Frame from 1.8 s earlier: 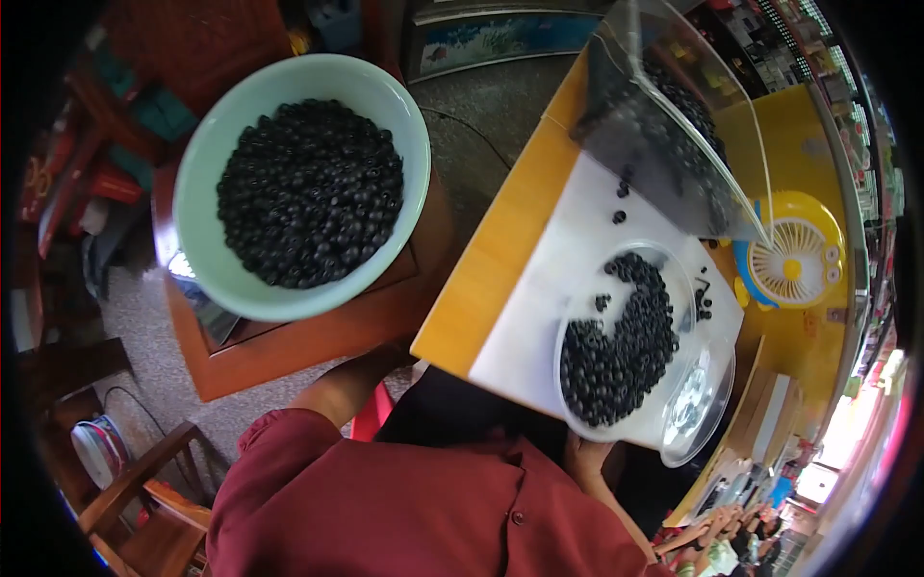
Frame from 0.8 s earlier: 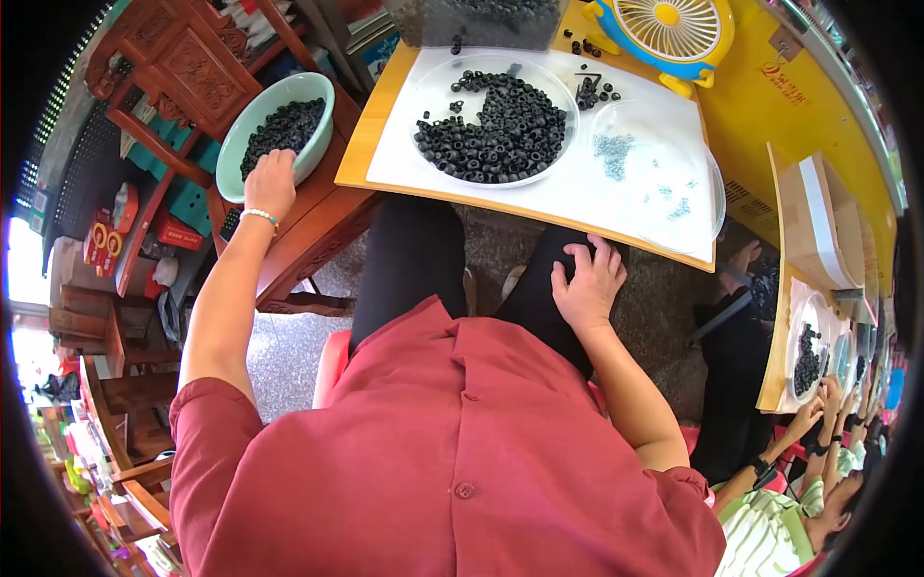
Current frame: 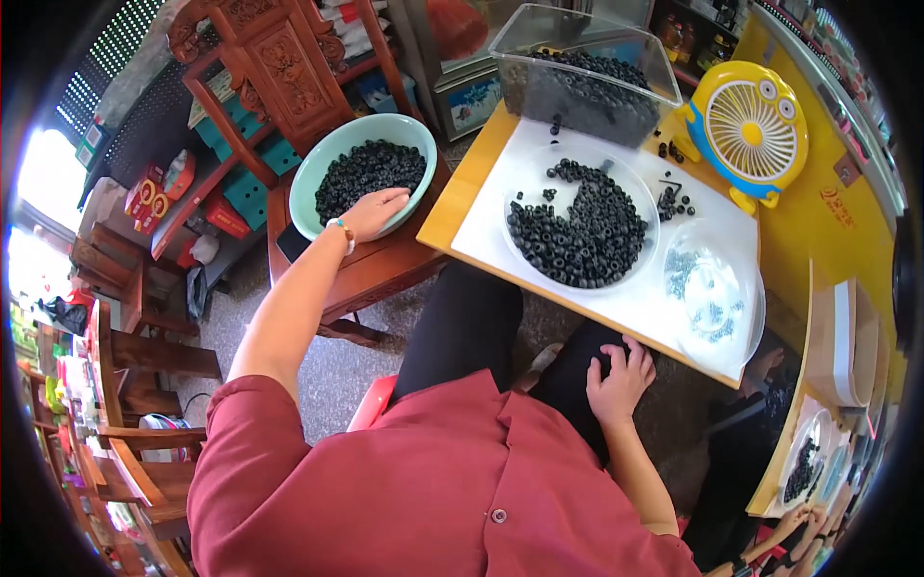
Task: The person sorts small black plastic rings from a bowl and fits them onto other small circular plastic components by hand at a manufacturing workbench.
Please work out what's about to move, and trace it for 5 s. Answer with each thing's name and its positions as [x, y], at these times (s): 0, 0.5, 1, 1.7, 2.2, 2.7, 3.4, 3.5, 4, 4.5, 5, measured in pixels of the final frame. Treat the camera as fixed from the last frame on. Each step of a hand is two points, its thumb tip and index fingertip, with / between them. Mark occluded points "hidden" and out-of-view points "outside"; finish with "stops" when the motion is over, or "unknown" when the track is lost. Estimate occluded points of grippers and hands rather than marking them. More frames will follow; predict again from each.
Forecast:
left hand: [407, 197]/[409, 188] [353, 160]/[354, 155] [367, 186]/[368, 165] [324, 163]/[321, 161] [434, 107]/[431, 105] [552, 164]/[564, 164] [561, 204]/[566, 196] [556, 202]/[561, 195] [550, 214]/[560, 210] [536, 212]/[541, 201] [533, 211]/[537, 201]
right hand: [603, 358]/[614, 348] [603, 361]/[612, 350] [600, 377]/[600, 366] outside/[355, 573] outside [670, 393]/[666, 387] [713, 318]/[724, 287] [722, 336]/[732, 304] [746, 332]/[760, 316] [748, 335]/[753, 322] [753, 334]/[767, 316]

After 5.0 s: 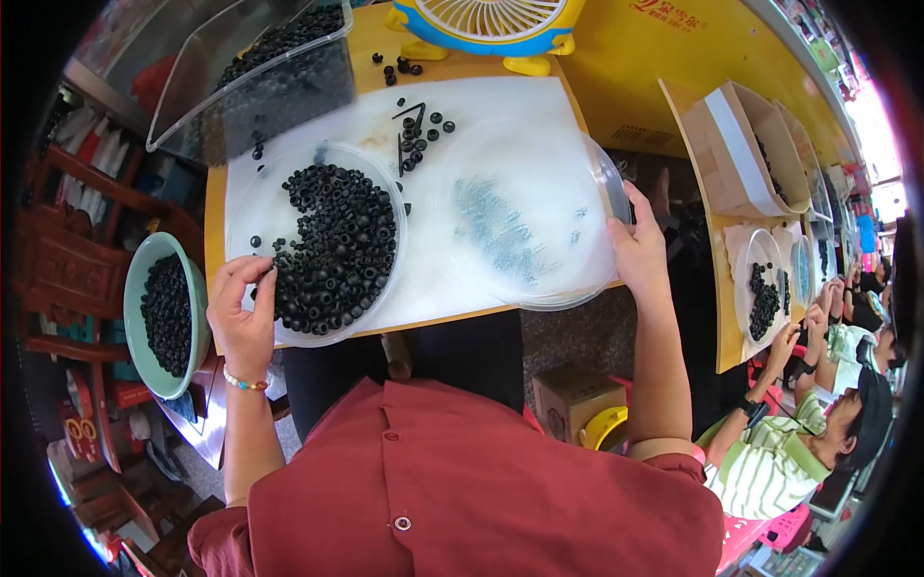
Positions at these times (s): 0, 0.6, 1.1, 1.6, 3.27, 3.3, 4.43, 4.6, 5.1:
clear plastic plate of small springs: [537, 215] [529, 212] [525, 218] [518, 215] stops
black hollow plastic ball: hidden hidden hidden [269, 274] [334, 340] [335, 341] [298, 340] [291, 335] [292, 322]
left hand: [273, 274]/[270, 262] [271, 274]/[270, 262] [271, 276]/[267, 263] [274, 283]/[271, 255] [319, 334]/[325, 318] [321, 336]/[327, 320] [284, 338]/[296, 317] [276, 334]/[292, 309] [277, 322]/[288, 298]
right hand: [620, 218]/[629, 186] [617, 219]/[627, 180] [613, 231]/[639, 197] [505, 260]/[504, 259] [351, 335]/[337, 329] [353, 334]/[338, 328] [302, 234]/[297, 232] [298, 232]/[299, 234] [303, 272]/[302, 260]

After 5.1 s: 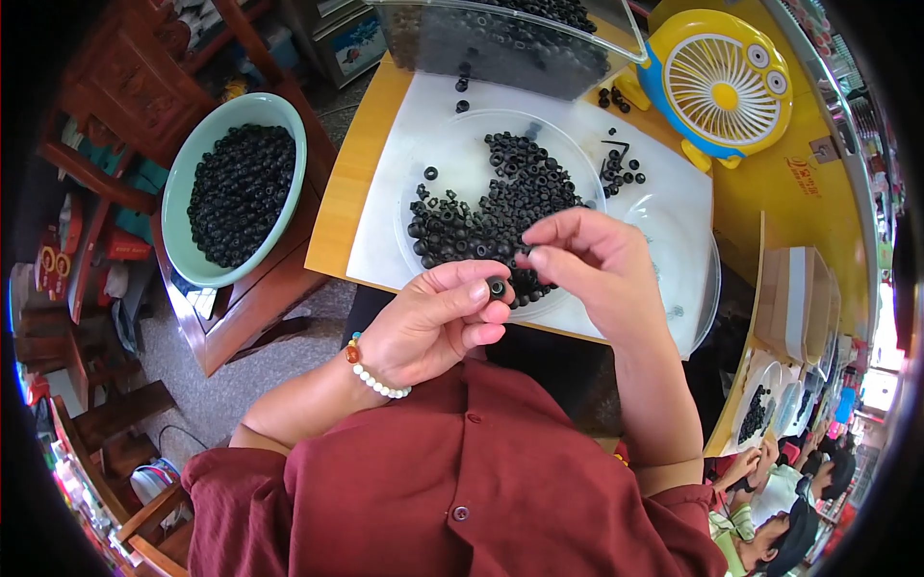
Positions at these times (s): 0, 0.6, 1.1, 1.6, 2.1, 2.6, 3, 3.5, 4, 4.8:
black hollow plastic ball: [495, 287] [510, 304] [511, 309] [513, 322] [516, 350] [516, 307] [521, 313] [524, 308] [524, 324] [530, 334]
small black plastic insert: [524, 257] [526, 307] [523, 312] [521, 322] [522, 350] [527, 310] [534, 314] [543, 311] [538, 330] [539, 337]
left hand: [475, 279]/[501, 262] [493, 300]/[510, 278] [497, 305]/[513, 284] [500, 317]/[517, 298] [502, 341]/[517, 329] [497, 299]/[518, 286] [508, 308]/[522, 293] [507, 306]/[521, 284] [509, 320]/[524, 300] [519, 327]/[532, 311]
right hand: [544, 249]/[536, 233] [542, 305]/[534, 296] [541, 310]/[540, 305] [537, 316]/[536, 308] [534, 350]/[535, 342] [541, 315]/[548, 302] [544, 317]/[549, 306] [555, 317]/[554, 305] [555, 332]/[551, 314] [551, 339]/[551, 326]

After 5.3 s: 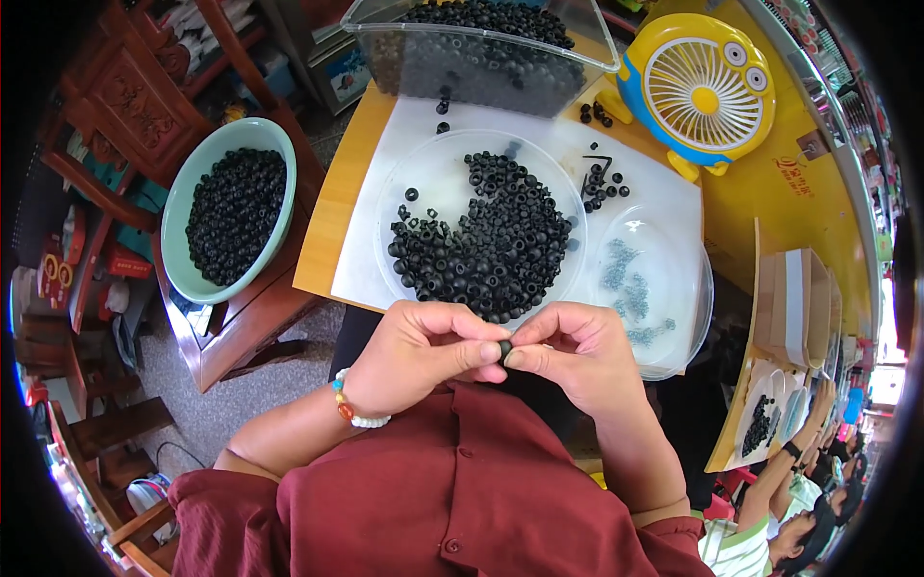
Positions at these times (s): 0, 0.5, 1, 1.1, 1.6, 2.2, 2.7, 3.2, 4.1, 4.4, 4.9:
black hollow plastic ball: [504, 351] [493, 379] [491, 391] [490, 394] hidden hidden hidden hidden hidden hidden hidden
black hollow plastic ball: [411, 193] [411, 193] [411, 193] [411, 193] [411, 193] hidden hidden [507, 322] [502, 352] [474, 351] [428, 284]
small metal spring: hidden hidden hidden hidden hidden [623, 280] [589, 304] [520, 329] [488, 349] [476, 356] [431, 287]
left hand: [493, 350]/[510, 336] [481, 362]/[495, 346] [477, 382]/[490, 370] [478, 394]/[493, 381] [204, 192]/[216, 182] [411, 200]/[427, 197] [430, 212]/[436, 205] [507, 338]/[502, 316] [492, 354]/[505, 336] [465, 353]/[477, 342] [412, 282]/[436, 264]
right hand: [520, 347]/[521, 339] [509, 378]/[502, 357] [507, 392]/[510, 386] [500, 404]/[507, 398] [615, 264]/[613, 253] [631, 283]/[634, 277] [601, 307]/[603, 292] [537, 332]/[534, 317] [521, 348]/[529, 341] [493, 346]/[504, 328] [459, 201]/[466, 198]

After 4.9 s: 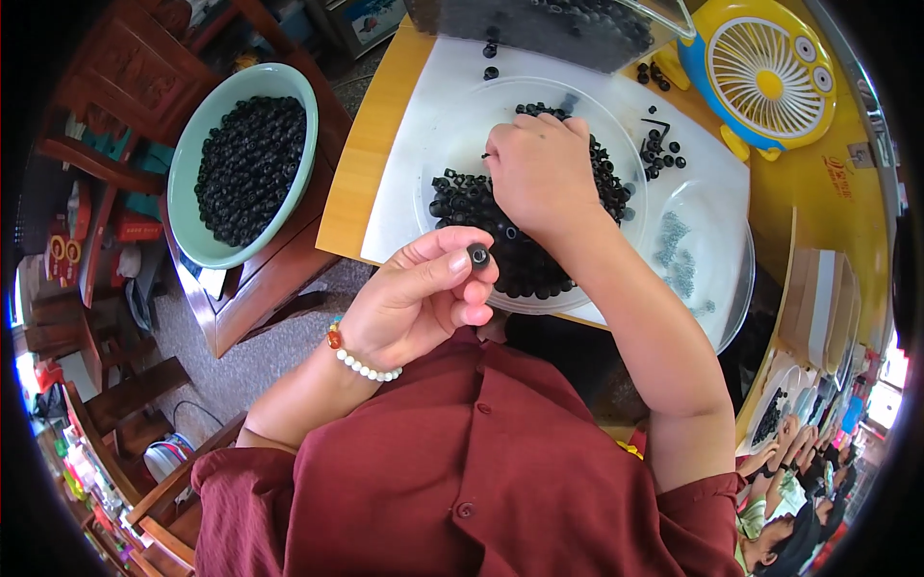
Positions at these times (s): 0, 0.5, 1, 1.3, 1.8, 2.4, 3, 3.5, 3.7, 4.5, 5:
black hollow plastic ball: [478, 255] [514, 277] [540, 312] [541, 326] [544, 316] [549, 331] [543, 332] [548, 374] [471, 297] hidden hidden
small metal spring: [479, 257] [514, 276] hidden hidden hidden hidden hidden hidden hidden hidden hidden
small black plastic insert: [485, 156] [546, 288] [554, 317] [551, 327] [554, 321] [554, 333] hidden hidden hidden hidden hidden
left hand: [457, 250]/[485, 229] [494, 265]/[516, 251] [522, 302]/[540, 286] [526, 321]/[539, 304] [529, 305]/[546, 291] [533, 322]/[552, 312] [524, 321]/[541, 307] [534, 372]/[549, 352] [438, 279]/[446, 263] [484, 128]/[495, 113] [514, 138]/[511, 128]
right hand: [504, 154]/[511, 151] [564, 286]/[563, 275] [567, 327]/[572, 310] [569, 323]/[571, 319] [570, 326]/[583, 307] [558, 338]/[571, 326] [563, 334]/[569, 328] [551, 386]/[578, 365] [614, 313]/[622, 308] [690, 238]/[686, 231] [696, 237]/[691, 229]

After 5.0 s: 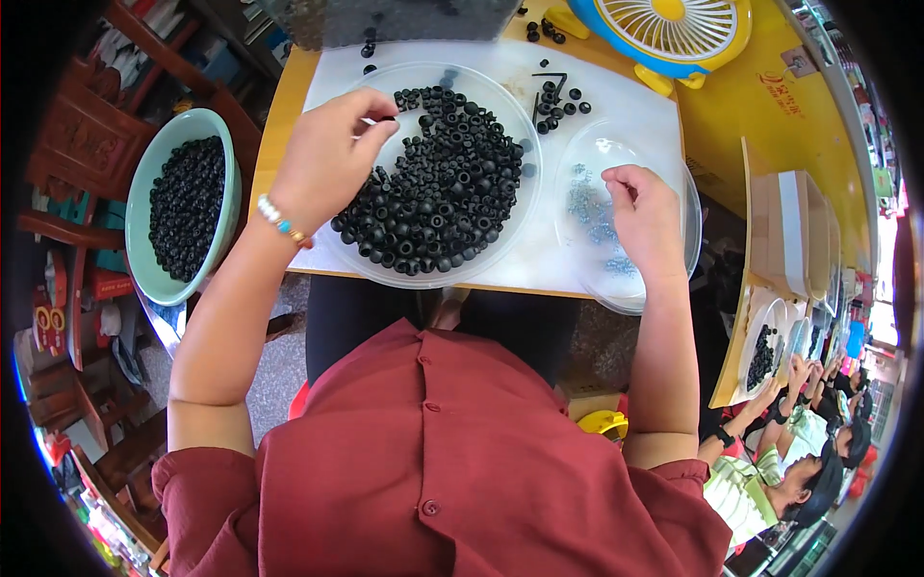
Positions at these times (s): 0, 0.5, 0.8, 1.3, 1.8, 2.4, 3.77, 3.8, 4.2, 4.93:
black hollow plastic ball: [387, 120] [386, 207] [395, 223] [401, 231] [421, 238] [424, 244] [430, 280] [431, 284] [436, 298] [392, 235]
small metal spring: hidden hidden hidden hidden hidden hidden [433, 286] [434, 289] [419, 268] [395, 235]
left hand: [394, 126]/[392, 117] [378, 210]/[394, 178] [386, 230]/[401, 197] [389, 237]/[403, 207] [403, 238]/[426, 214] [406, 245]/[427, 219] [417, 277]/[433, 261] [418, 280]/[434, 264] [422, 289]/[442, 283] [371, 238]/[398, 204]
right hand: [621, 182]/[615, 176] [597, 176]/[599, 172] [626, 163]/[626, 159] [614, 173]/[611, 164] [610, 170]/[603, 157] [616, 170]/[614, 161] [454, 290]/[456, 274] [454, 295]/[456, 275] [442, 305]/[453, 266] [433, 130]/[432, 132]

